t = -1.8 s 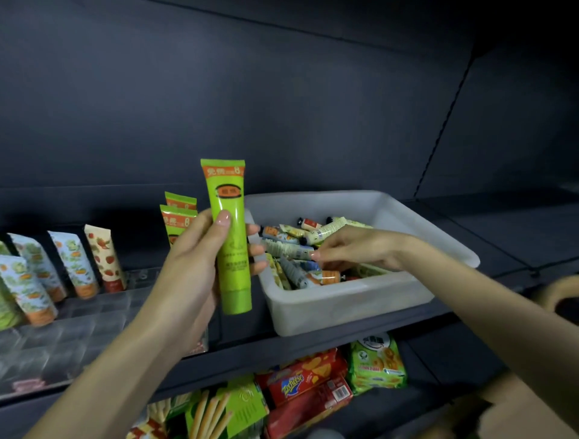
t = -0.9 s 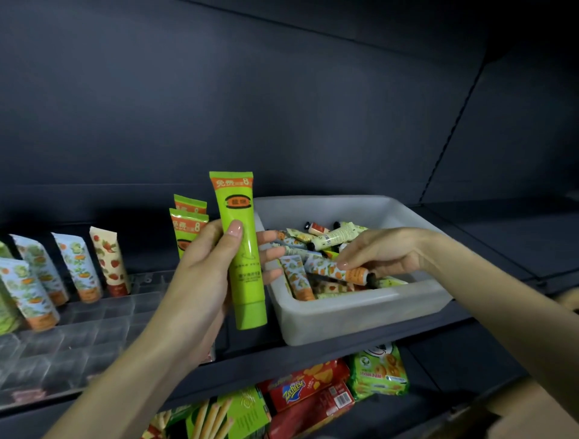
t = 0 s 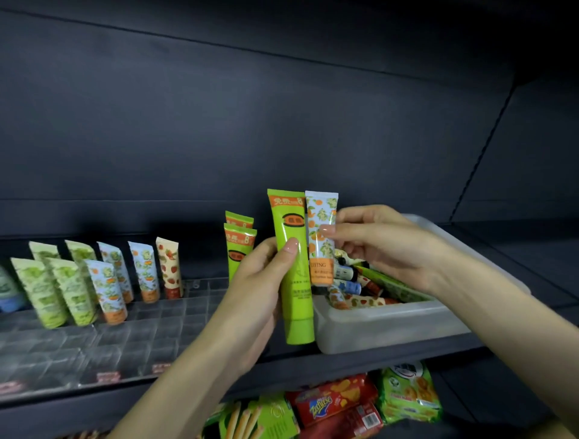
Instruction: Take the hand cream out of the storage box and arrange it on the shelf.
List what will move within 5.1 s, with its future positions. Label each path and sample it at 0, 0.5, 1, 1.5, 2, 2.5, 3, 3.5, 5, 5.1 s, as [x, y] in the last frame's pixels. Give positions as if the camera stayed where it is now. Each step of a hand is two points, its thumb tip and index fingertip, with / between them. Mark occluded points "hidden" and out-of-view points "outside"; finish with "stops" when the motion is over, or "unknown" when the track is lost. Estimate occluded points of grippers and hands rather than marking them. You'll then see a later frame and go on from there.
large lime green tube: [293, 267] [278, 272] [261, 286] [260, 293] [260, 295] [267, 304] [272, 325] [257, 319] [257, 315] [253, 316]
light blue orange-print tube: [321, 239] [308, 249] [290, 264] [289, 270] [286, 269] [294, 274] [283, 279] [292, 335] [298, 286] [295, 287]
blue floral tube: [332, 271] [332, 271] [332, 271] [334, 278] [339, 283] [350, 260] [305, 273] [282, 280] [287, 276] [282, 276]
left hand: [296, 240]/[314, 238] [312, 258]/[304, 239] [292, 276]/[288, 249] [295, 286]/[292, 257] [292, 286]/[290, 258] [304, 289]/[300, 267] [296, 272]/[300, 276] [307, 303]/[302, 284] [301, 299]/[296, 278] [298, 299]/[294, 277]
right hand: [317, 237]/[315, 238] [304, 242]/[310, 250] [341, 262]/[337, 264] [323, 266]/[340, 286] [318, 276]/[330, 283] [336, 260]/[347, 259] [303, 256]/[303, 259] [295, 243]/[298, 232] [373, 231]/[374, 230] [381, 222]/[374, 218]

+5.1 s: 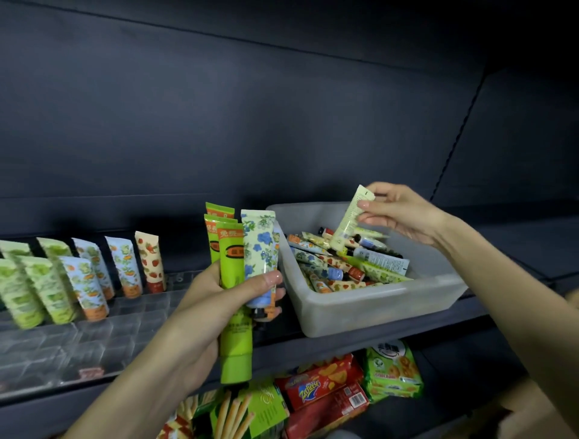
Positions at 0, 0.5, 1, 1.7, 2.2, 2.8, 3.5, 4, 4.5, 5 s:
large lime green tube: [235, 301] [140, 325] outside outside outside outside outside outside outside outside
light blue orange-print tube: [276, 272] [193, 282] outside outside outside outside outside outside outside outside
blue floral tube: [260, 260] [172, 265] outside outside outside outside outside outside outside outside
pale green leaf-print tube: [352, 218] [260, 224] [46, 256] outside outside outside stops
left hand: [279, 282]/[275, 262] [192, 297]/[201, 267] outside outside outside outside outside outside outside outside
right hand: [360, 206]/[353, 203] [252, 215]/[254, 196] [44, 247]/[22, 238] outside outside/[4, 280] outside outside outside outside outside

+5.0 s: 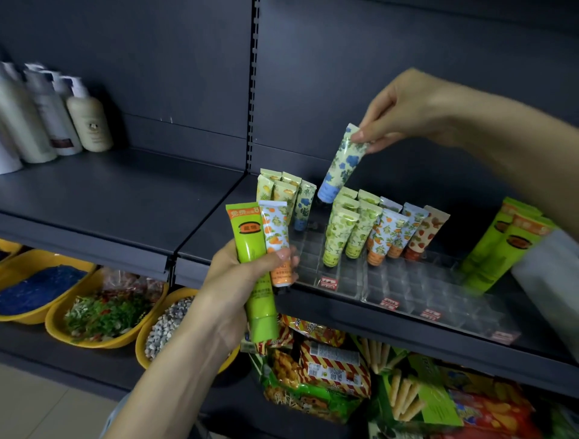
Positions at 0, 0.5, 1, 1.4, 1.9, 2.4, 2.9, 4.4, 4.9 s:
large lime green tube: [255, 272] [238, 250] [234, 253] [230, 252] [225, 255] [233, 257] [231, 255] [357, 262] [350, 273]
light blue orange-print tube: [278, 243] [261, 222] [256, 226] [253, 224] [248, 227] [255, 230] [253, 227] [395, 234] [425, 235]
blue floral tube: [344, 164] [334, 156] [325, 184] [323, 198] [319, 207] [320, 207] [321, 209] hidden [329, 195]
left hand: [291, 254]/[286, 239] [274, 231]/[271, 219] [267, 232]/[265, 220] [265, 233]/[264, 221] [259, 234]/[260, 222] [268, 237]/[267, 225] [265, 234]/[266, 225] [408, 256]/[399, 240] [384, 247]/[377, 251]
right hand: [351, 140]/[358, 138] [334, 133]/[342, 126] [325, 163]/[332, 156] [321, 178]/[331, 170] [317, 188]/[325, 181] [319, 197]/[328, 190] [320, 195]/[328, 187] [416, 214]/[410, 213] [431, 220]/[441, 220]

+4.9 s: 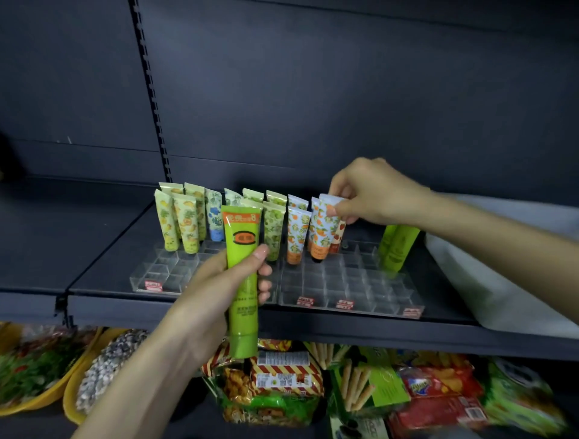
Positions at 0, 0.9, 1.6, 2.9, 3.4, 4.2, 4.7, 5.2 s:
large lime green tube: [242, 281] [244, 293] [249, 288] [400, 311] [458, 232] [419, 245] [415, 244] [405, 248]
light blue orange-print tube: [325, 227] [321, 226] [320, 236] stops
left hand: [269, 248]/[274, 251] [269, 259]/[274, 260] [273, 253]/[281, 255] [457, 299]/[454, 300] [387, 310]/[370, 273] [386, 331]/[359, 289] [389, 333]/[361, 291] [441, 311]/[403, 280]
right hand: [326, 212]/[334, 210] [323, 212]/[331, 209] [321, 228]/[327, 221] [420, 278]/[416, 273] [474, 213]/[475, 211] [417, 230]/[430, 228] [414, 229]/[417, 221] [491, 206]/[487, 196]

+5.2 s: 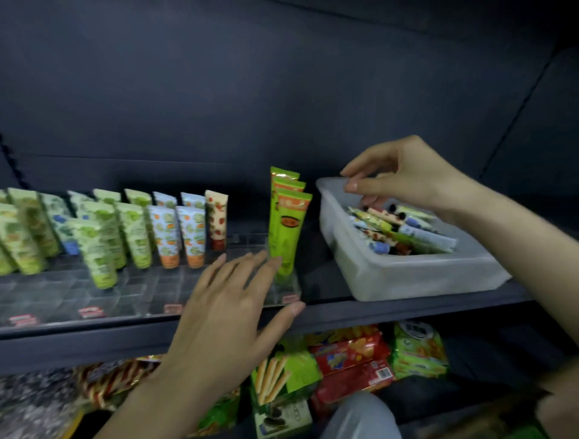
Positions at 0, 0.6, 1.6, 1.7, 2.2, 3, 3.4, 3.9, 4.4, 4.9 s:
pale green leaf-print tube: hidden [469, 242] [469, 242] [469, 242] [469, 242] [471, 226] [467, 223] [447, 228] [452, 234] [492, 206]
cream red-fruit-print tube: hidden hidden [415, 232] [415, 232] [415, 232] [415, 232] [415, 232] [415, 232] [413, 231] [446, 187]
light blue orange-print tube: hidden hidden hidden hidden hidden [433, 214] [430, 214] [411, 214] [403, 218] [444, 194]
left hand: [298, 297]/[278, 269] [423, 227]/[398, 196] [426, 224]/[393, 198] [426, 223]/[393, 199] [420, 223]/[389, 195] [417, 220]/[375, 185] [415, 218]/[375, 187] [413, 216]/[367, 188] [411, 215]/[369, 189] [406, 212]/[368, 189]
right hand: [346, 187]/[344, 177] [442, 245]/[437, 226] [418, 245]/[424, 238] [418, 246]/[425, 234] [416, 249]/[440, 241] [422, 232]/[416, 234] [423, 230]/[410, 229] [401, 229]/[396, 226] [399, 243]/[394, 235] [428, 209]/[411, 212]

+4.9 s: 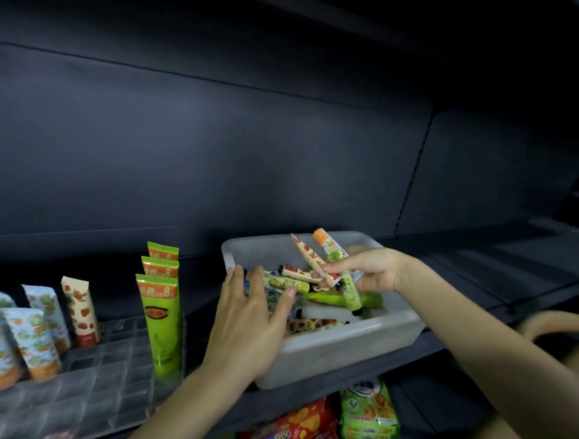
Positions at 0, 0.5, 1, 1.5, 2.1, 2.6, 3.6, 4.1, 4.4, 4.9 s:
pale green leaf-print tube: [347, 285] [309, 291] [247, 303] [131, 305] [94, 318] [103, 345] [142, 373] [67, 363] [117, 355] [128, 353]
cream red-fruit-print tube: [314, 260] [287, 220] [205, 225] [145, 289] outside [28, 397] outside outside [90, 389] [123, 363]
light blue orange-print tube: [337, 253] [324, 223] [282, 223] [282, 265] [207, 315] [243, 313] [221, 349] [165, 346] [193, 336] [198, 330]
left hand: [289, 284]/[258, 256] [324, 268]/[336, 292] [281, 320]/[288, 321] [183, 296]/[195, 289] [135, 303]/[181, 290] [162, 301]/[190, 296] [220, 388]/[237, 352] [160, 411]/[188, 324] [203, 396]/[214, 328] [220, 372]/[214, 326]
right hand: [320, 273]/[311, 274] [296, 235]/[277, 224] [246, 225]/[231, 213] [256, 255]/[234, 260] [153, 330]/[173, 322] [230, 274]/[214, 320] [221, 310]/[225, 321] [294, 273]/[295, 290] [278, 292]/[286, 300] [276, 307]/[286, 306]

